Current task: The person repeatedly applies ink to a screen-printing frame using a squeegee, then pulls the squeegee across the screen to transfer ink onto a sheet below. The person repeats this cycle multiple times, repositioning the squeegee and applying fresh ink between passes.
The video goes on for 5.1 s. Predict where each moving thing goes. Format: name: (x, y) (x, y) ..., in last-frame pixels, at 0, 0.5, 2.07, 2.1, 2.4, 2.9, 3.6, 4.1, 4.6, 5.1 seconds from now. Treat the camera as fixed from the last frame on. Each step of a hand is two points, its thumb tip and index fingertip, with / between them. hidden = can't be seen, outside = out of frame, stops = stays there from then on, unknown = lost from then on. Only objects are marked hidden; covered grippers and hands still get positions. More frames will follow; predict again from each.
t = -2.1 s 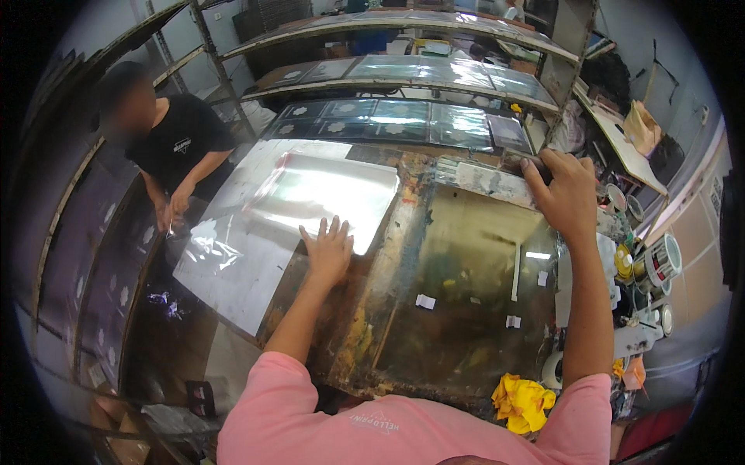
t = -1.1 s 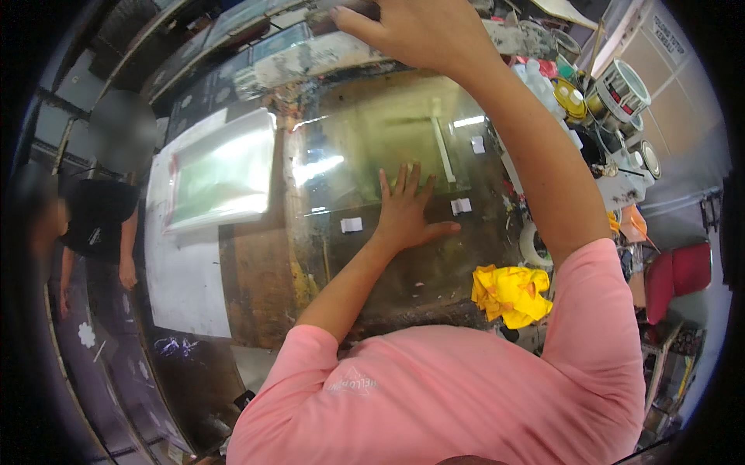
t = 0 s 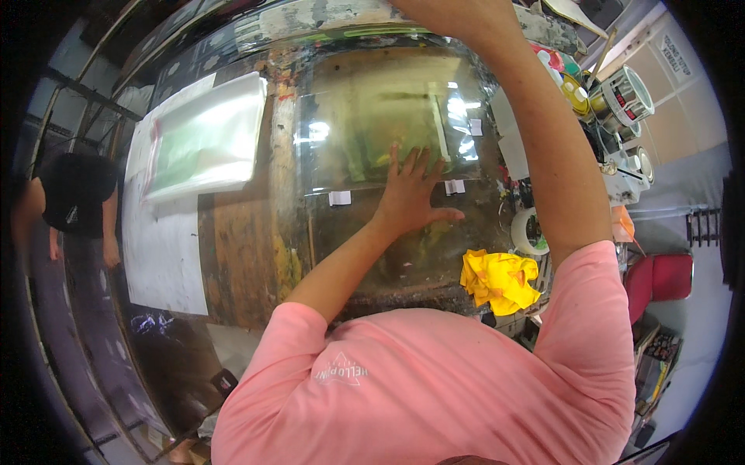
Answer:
wooden squeegee: hidden hidden (389, 92) (389, 87) (391, 65) (409, 168) (392, 73) outside outside outside
screen-printing frame: (378, 15) (373, 17) (396, 124) (396, 124) (396, 124) (398, 116) (377, 13) (385, 15) (373, 15) (377, 22)
clear plastic sheet: (390, 128) (381, 129) hidden hidden hidden hidden (401, 116) (404, 75) (188, 165) (117, 316)
left hand: (459, 219)/(440, 159) (460, 216)/(442, 157) (361, 227)/(319, 184) (361, 226)/(318, 182) (361, 222)/(312, 177) (354, 196)/(310, 163) (355, 195)/(315, 172) (280, 136)/(259, 117) (153, 206)/(134, 202) (233, 158)/(221, 138)
right hand: outside outside (376, 106)/(385, 94) (372, 96)/(385, 86) (369, 71)/(380, 65) (395, 172)/(417, 155) outside outside outside outside

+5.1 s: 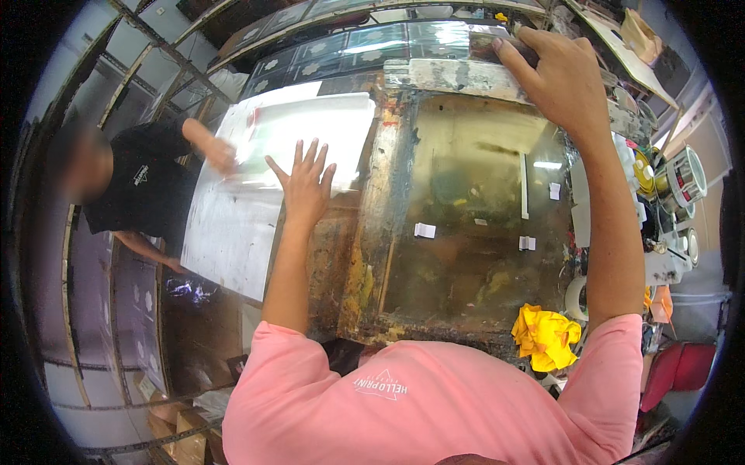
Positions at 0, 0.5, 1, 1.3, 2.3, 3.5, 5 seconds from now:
wooden squeegee: (508, 48) (506, 50) hidden hidden hidden hidden (487, 130)
screen-printing frame: (495, 81) (491, 82) (504, 83) (492, 86) (491, 85) (488, 85) (486, 173)
clear plastic sheet: hidden (306, 141) (463, 172) (479, 177) (478, 176) (479, 177) hidden
left hand: (331, 166)/(323, 144) (311, 149)/(311, 145) (495, 250)/(486, 197) (514, 268)/(511, 209) (518, 267)/(516, 210) (511, 241)/(497, 194) (438, 255)/(400, 203)
right hand: (501, 47)/(524, 41) (496, 46)/(518, 41) (496, 40)/(522, 52) (497, 30)/(521, 43) (498, 34)/(525, 48) (498, 45)/(526, 34) (469, 138)/(478, 130)

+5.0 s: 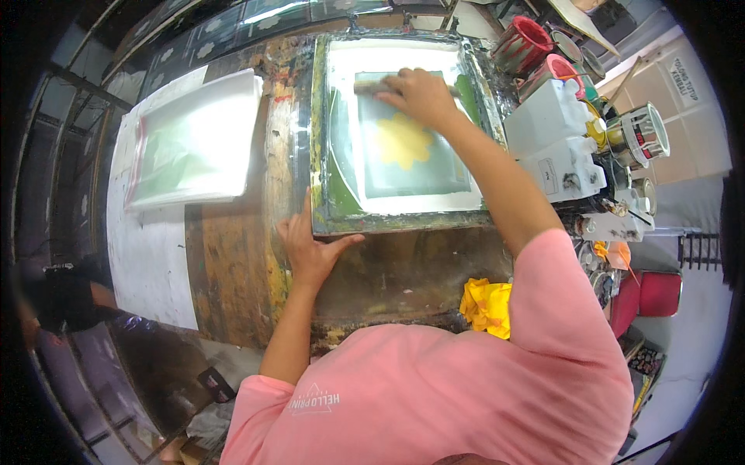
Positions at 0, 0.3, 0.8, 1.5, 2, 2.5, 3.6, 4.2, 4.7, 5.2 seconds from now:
wooden squeegee: (399, 86) (417, 196) (427, 16) outside outside outside hidden hidden hidden hidden
screen-printing frame: (403, 136) (410, 136) (427, 62) (381, 11) (398, 23) (397, 21) (393, 35) (382, 41) stops
clear plastic sheet: hidden hidden (424, 159) (316, 136) (161, 198) (120, 302) (120, 302) hidden hidden hidden
clear plastic sheet: hidden hidden hidden hidden hidden (191, 144) (409, 152) stops
left hand: (362, 240)/(307, 190) (358, 229)/(306, 185) (352, 196)/(302, 159) (226, 171)/(203, 149) (147, 211)/(120, 209) (209, 159)/(206, 151) (466, 240)/(445, 177) (465, 239)/(446, 176) (461, 244)/(445, 192) (459, 240)/(444, 196)
right hand: (378, 99)/(389, 87) (398, 201)/(416, 181) (409, 15)/(447, 18) outside outside outside outside outside outside outside

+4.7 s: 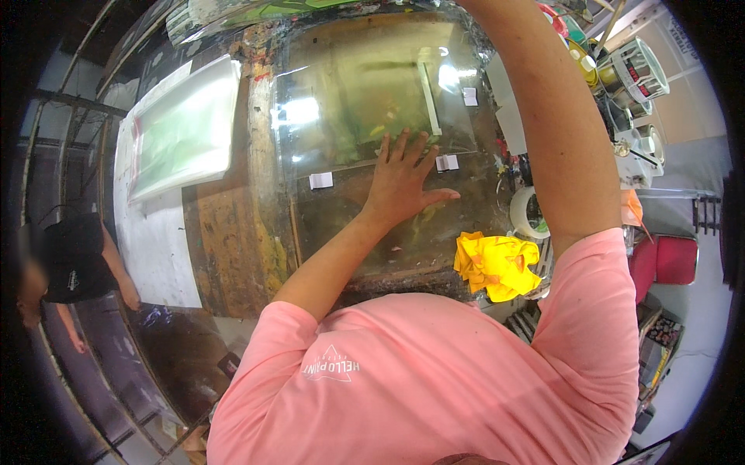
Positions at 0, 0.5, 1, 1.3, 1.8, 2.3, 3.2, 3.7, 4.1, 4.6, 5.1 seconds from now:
wooden squeegee: hidden hidden hidden hidden hidden hidden hidden (382, 85) (399, 164) (367, 31) (393, 129)
screen-printing frame: (332, 5) (329, 4) (332, 3) (332, 4) (329, 3) outside (338, 7) (365, 71) (380, 94) stops
clear plastic sheet: (372, 102) (373, 102) (373, 102) (372, 102) (371, 102) (372, 101) (350, 112) hidden hidden hidden hidden
left hand: (453, 199)/(432, 147) (450, 194)/(431, 151) (449, 195)/(432, 153) (449, 193)/(432, 152) (450, 192)/(433, 149) (450, 194)/(434, 152) (442, 210)/(429, 173) (313, 149)/(270, 118) (346, 203)/(301, 163) (344, 208)/(299, 166) (343, 198)/(291, 159)
right hand: outside outside outside outside outside outside outside (363, 95)/(381, 70) (381, 184)/(387, 159) (346, 36)/(364, 32) (372, 141)/(386, 121)

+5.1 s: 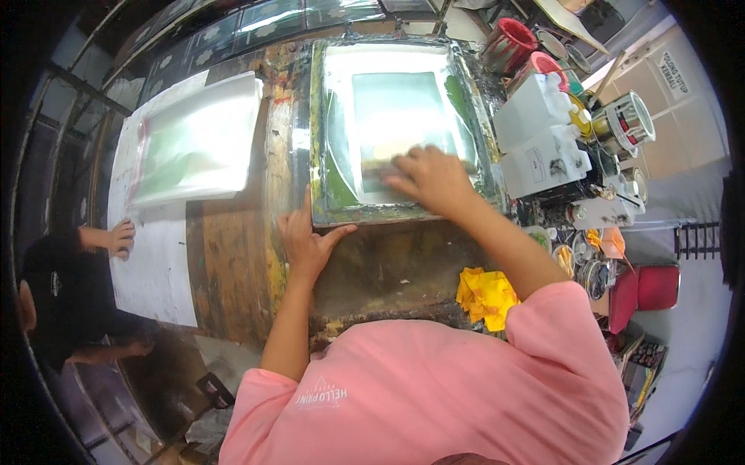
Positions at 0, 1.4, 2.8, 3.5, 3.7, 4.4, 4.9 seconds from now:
screen-printing frame: (402, 133) (400, 33) (408, 31) (403, 38) (397, 29) (393, 38) (397, 38)
clear plastic sheet: hidden (400, 126) (166, 391) hidden hidden hidden hidden
clear plastic sheet: hidden hidden (197, 141) (383, 144) stops
left hand: (353, 230)/(306, 187) (278, 147)/(249, 124) (224, 170)/(213, 156) (436, 221)/(412, 161) (448, 223)/(425, 162) (449, 221)/(421, 164) (444, 216)/(416, 163)
right hand: (387, 179)/(400, 160) outside outside outside/(434, 6) outside outside outside

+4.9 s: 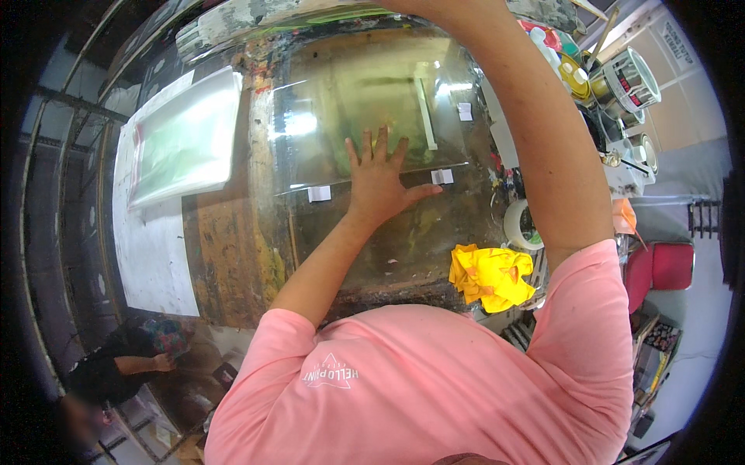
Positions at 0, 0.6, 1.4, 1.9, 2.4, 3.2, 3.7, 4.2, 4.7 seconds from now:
wooden squeegee: hidden hidden (389, 147) (379, 91) (369, 58) (396, 172) (366, 40) (395, 159) outside
screen-printing frame: (349, 10) (345, 13) (373, 109) (379, 108) (379, 108) (379, 108) (379, 108) (379, 108) (371, 42)
left hand: (435, 191)/(402, 138) (438, 192)/(408, 137) (340, 199)/(302, 165) (345, 219)/(298, 174) (345, 216)/(291, 173) (342, 214)/(298, 174) (342, 216)/(292, 173) (339, 208)/(290, 171) (320, 155)/(258, 121)
right hand: outside outside (374, 162)/(387, 141) (358, 106)/(365, 89) (348, 71)/(357, 56) (379, 187)/(379, 163) (350, 52)/(358, 45) (376, 169)/(392, 150) outside

